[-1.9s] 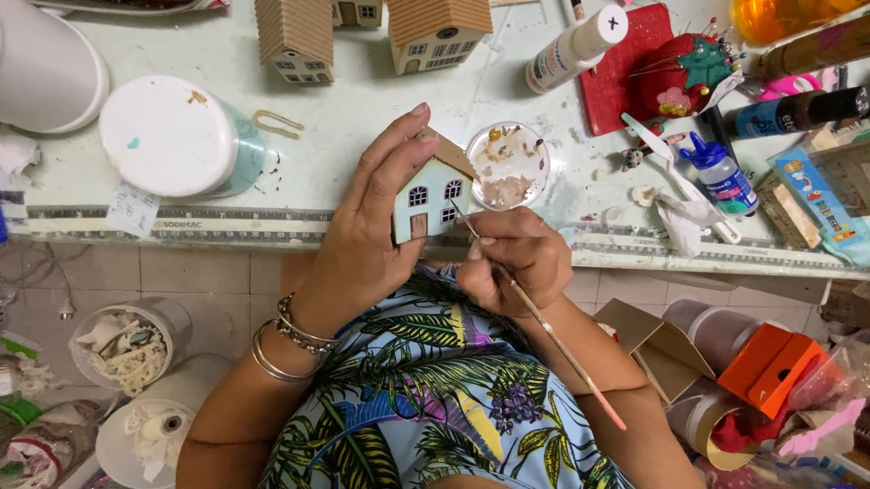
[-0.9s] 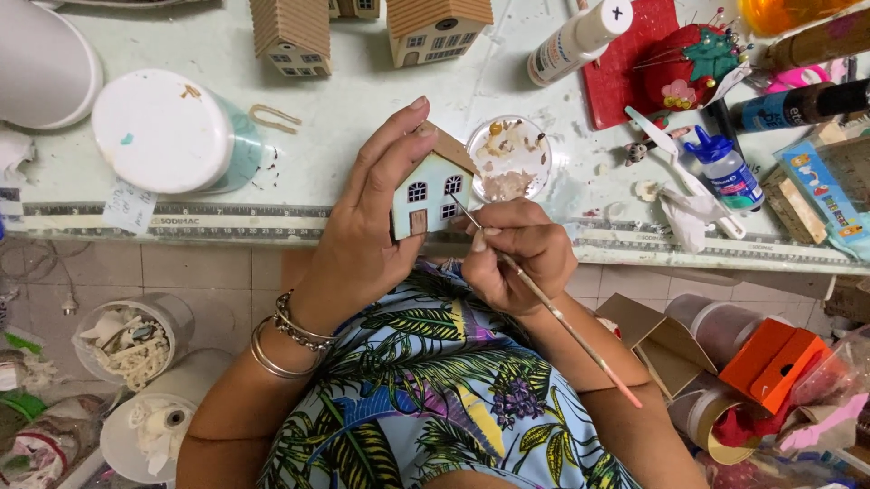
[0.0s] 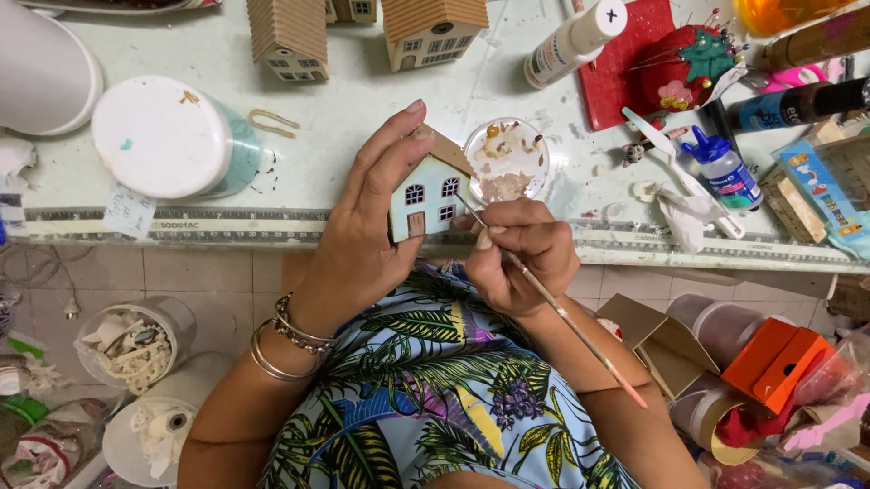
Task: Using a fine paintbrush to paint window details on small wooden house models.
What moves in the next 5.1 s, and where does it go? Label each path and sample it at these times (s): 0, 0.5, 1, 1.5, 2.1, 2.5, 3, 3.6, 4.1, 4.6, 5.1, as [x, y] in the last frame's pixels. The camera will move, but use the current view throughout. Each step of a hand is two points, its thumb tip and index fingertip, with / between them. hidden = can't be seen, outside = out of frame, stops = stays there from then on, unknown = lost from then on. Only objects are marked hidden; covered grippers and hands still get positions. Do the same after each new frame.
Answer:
fine paintbrush with pink end: [552, 300] [556, 299] [548, 298] [548, 299] [550, 298] [552, 298] [658, 273] [730, 269] [712, 262] [696, 255] [681, 249]
left hand: [422, 209]/[428, 139] [423, 211]/[430, 138] [423, 211]/[430, 138] [421, 209]/[428, 139] [424, 206]/[428, 139] [424, 214]/[427, 138] [427, 209]/[429, 137] [425, 209]/[426, 135] [439, 224]/[434, 135] [434, 209]/[427, 135] [431, 199]/[430, 137]
right hand: [482, 237]/[509, 242] [487, 231]/[515, 243] [477, 239]/[505, 243] [476, 241]/[505, 243] [477, 237]/[506, 242] [483, 242]/[499, 241] [601, 207]/[613, 214] [665, 174]/[680, 184] unknown

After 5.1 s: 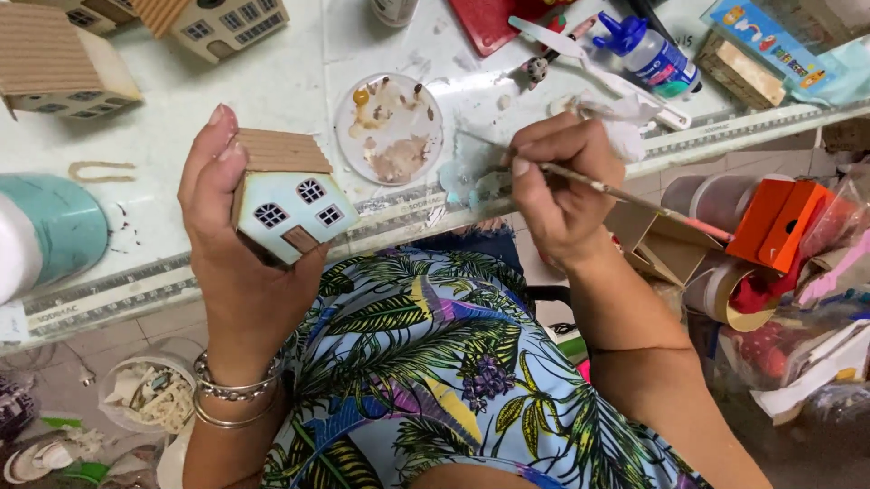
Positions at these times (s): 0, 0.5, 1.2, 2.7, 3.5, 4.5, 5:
light blue wooden house model: [291, 198] [291, 196] [290, 202] [277, 207] [274, 212] [257, 230] [269, 215]
fine paintbrush with pink end: [598, 186] [582, 182] [592, 195] [495, 269] [415, 314] [378, 285] [364, 291]
left hand: [308, 208]/[236, 157] [302, 209]/[236, 157] [318, 218]/[243, 150] [304, 222]/[219, 158] [304, 223]/[216, 164] [279, 256]/[220, 167] [331, 252]/[219, 162]
right hand: [524, 155]/[532, 156] [508, 160]/[516, 157] [519, 167]/[529, 165] [423, 242]/[426, 236] [334, 281]/[355, 272] [351, 284]/[328, 270] [318, 298]/[305, 294]

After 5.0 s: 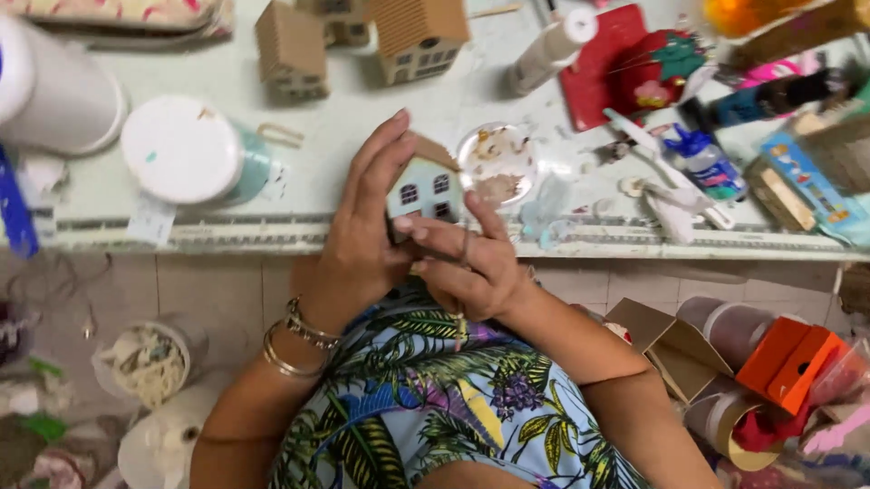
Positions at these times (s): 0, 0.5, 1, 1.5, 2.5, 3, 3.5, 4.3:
fine paintbrush with pink end: [464, 272] [464, 265] [492, 284] [512, 300] [535, 291] [541, 276] stops
left hand: [453, 232]/[412, 141] [433, 216]/[409, 134] [427, 217]/[408, 140] [421, 210]/[411, 141] [417, 210]/[415, 150] [433, 210]/[417, 151] stops
right hand: [426, 268]/[417, 261] [430, 251]/[420, 257] [478, 289]/[474, 260] [474, 278]/[479, 265] [458, 243]/[472, 248] [455, 230]/[484, 236] stops

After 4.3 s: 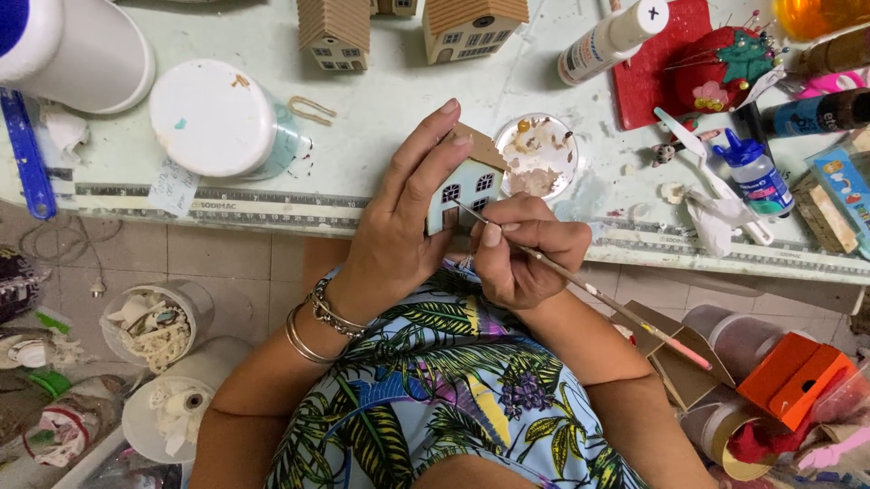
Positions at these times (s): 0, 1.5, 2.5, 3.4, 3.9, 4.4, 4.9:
fine paintbrush with pink end: [582, 284] [588, 277] [555, 303] stops
right hand: [489, 228]/[523, 238] [500, 221]/[519, 233] [487, 238]/[504, 245] stops

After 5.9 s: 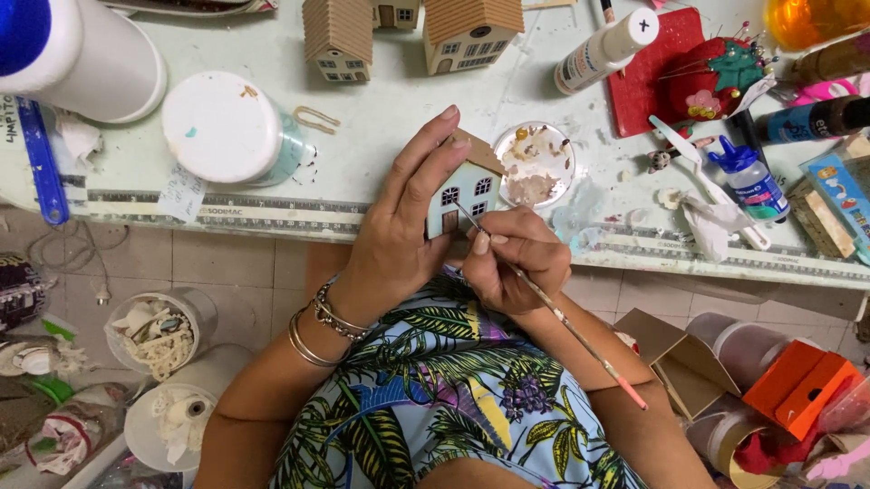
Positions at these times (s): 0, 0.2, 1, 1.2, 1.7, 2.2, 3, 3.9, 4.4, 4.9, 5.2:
right hand: [481, 239]/[491, 243] [481, 240]/[494, 244] [485, 237]/[498, 244] [485, 239]/[496, 246] [485, 239]/[498, 247] [491, 246]/[508, 254] [484, 244]/[497, 246] stops

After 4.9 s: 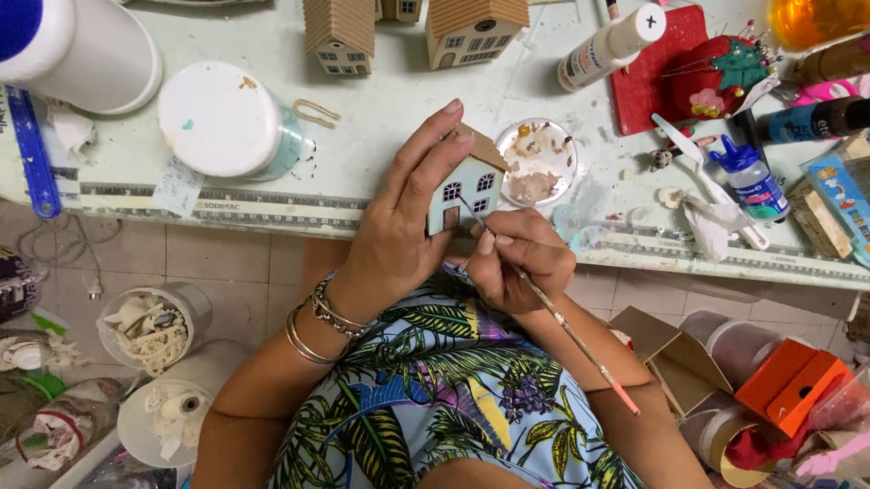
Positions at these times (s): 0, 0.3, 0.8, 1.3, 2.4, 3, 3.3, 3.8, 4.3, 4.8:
fine paintbrush with pink end: [549, 306] [549, 306] [550, 308] [547, 307] [545, 307] [547, 306] [546, 304] [544, 305] [547, 307] [575, 288]
left hand: [459, 202]/[465, 137] [458, 202]/[465, 137] [447, 210]/[467, 139] [447, 209]/[465, 138] [452, 206]/[465, 136] [445, 212]/[464, 137] [454, 203]/[465, 136] [453, 203]/[464, 137] [444, 212]/[465, 137] [454, 206]/[466, 138]
right hand: [486, 239]/[499, 243] [485, 238]/[497, 245] [486, 242]/[496, 253] [485, 246]/[499, 248] [480, 244]/[497, 251] [483, 245]/[504, 254] [482, 242]/[494, 247] [480, 241]/[493, 247] [480, 245]/[496, 253] [494, 234]/[535, 249]

